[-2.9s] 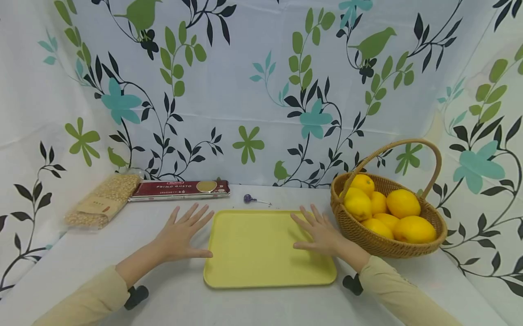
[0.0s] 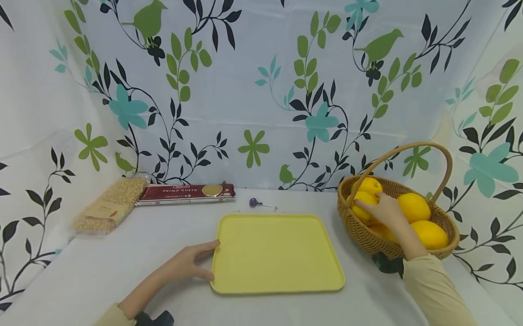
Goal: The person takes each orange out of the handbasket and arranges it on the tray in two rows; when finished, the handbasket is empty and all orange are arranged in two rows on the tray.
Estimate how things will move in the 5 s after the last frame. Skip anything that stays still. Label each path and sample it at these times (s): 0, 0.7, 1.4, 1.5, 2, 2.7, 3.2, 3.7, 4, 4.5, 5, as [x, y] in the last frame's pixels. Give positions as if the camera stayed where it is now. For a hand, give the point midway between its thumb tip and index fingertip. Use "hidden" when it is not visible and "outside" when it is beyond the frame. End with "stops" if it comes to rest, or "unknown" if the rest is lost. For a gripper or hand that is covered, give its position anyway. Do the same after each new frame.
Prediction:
orange: [365, 206] [378, 196] [341, 201] [330, 201] [287, 199] [256, 202] [241, 209] [236, 212] [234, 215] stops
right hand: [361, 195] [378, 190] [339, 195] [327, 196] [287, 195] [254, 196] [238, 203] [233, 206] [232, 209] stops

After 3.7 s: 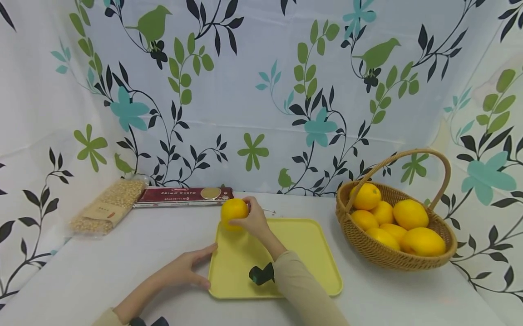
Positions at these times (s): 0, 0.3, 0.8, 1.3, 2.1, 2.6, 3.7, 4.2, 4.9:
right hand: [231, 209] [230, 212] [229, 213] [227, 211] [226, 213] [243, 211] [329, 182] [369, 179] [366, 169]

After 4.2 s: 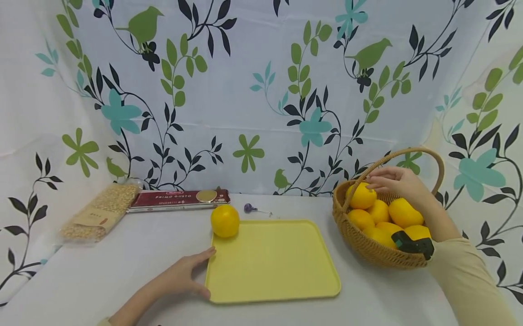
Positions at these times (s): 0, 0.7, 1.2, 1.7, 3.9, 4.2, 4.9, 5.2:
orange: [361, 196] [361, 196] [361, 196] [361, 196] [387, 196] [370, 195] [328, 193] [298, 198]
right hand: [365, 177] [362, 168] [357, 176] [351, 189] [385, 190] unknown

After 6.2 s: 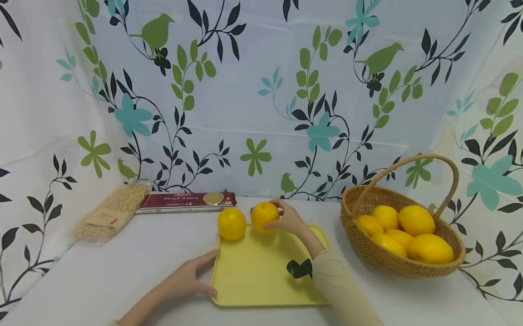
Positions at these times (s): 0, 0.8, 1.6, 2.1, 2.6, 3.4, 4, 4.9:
right hand: [261, 213] [259, 219] [258, 221] [258, 221] [258, 220] [271, 216] [315, 207] [409, 224]

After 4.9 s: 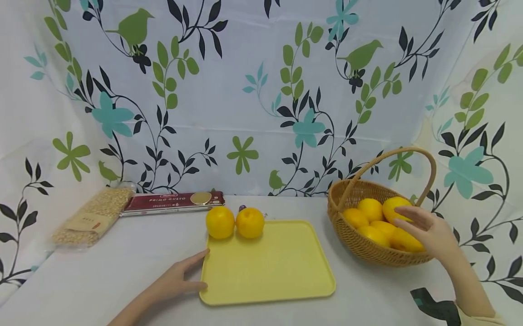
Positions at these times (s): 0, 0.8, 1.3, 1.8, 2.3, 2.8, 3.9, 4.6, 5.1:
orange: [409, 240] [409, 240] [409, 238] [408, 236] [407, 236] [404, 232] [381, 212] [332, 209] [301, 200]
right hand: [391, 214] [397, 235] [403, 234] [403, 223] [403, 232] [399, 223] [380, 206] [331, 203] [303, 194]

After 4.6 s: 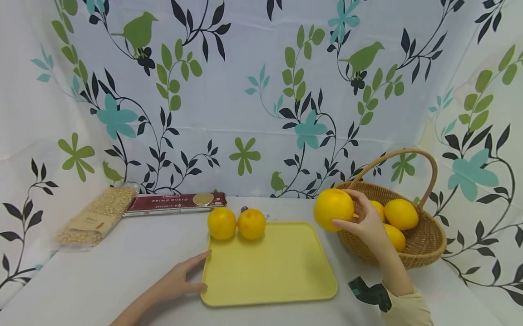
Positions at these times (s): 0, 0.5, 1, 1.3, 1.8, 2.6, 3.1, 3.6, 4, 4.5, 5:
orange: [334, 210] [304, 200] [296, 204] [287, 213] [283, 220] [280, 223] stops
right hand: [333, 204] [305, 195] [294, 199] [285, 208] [280, 215] [278, 218] [279, 218] [287, 208] [315, 201] [387, 178] [392, 179]

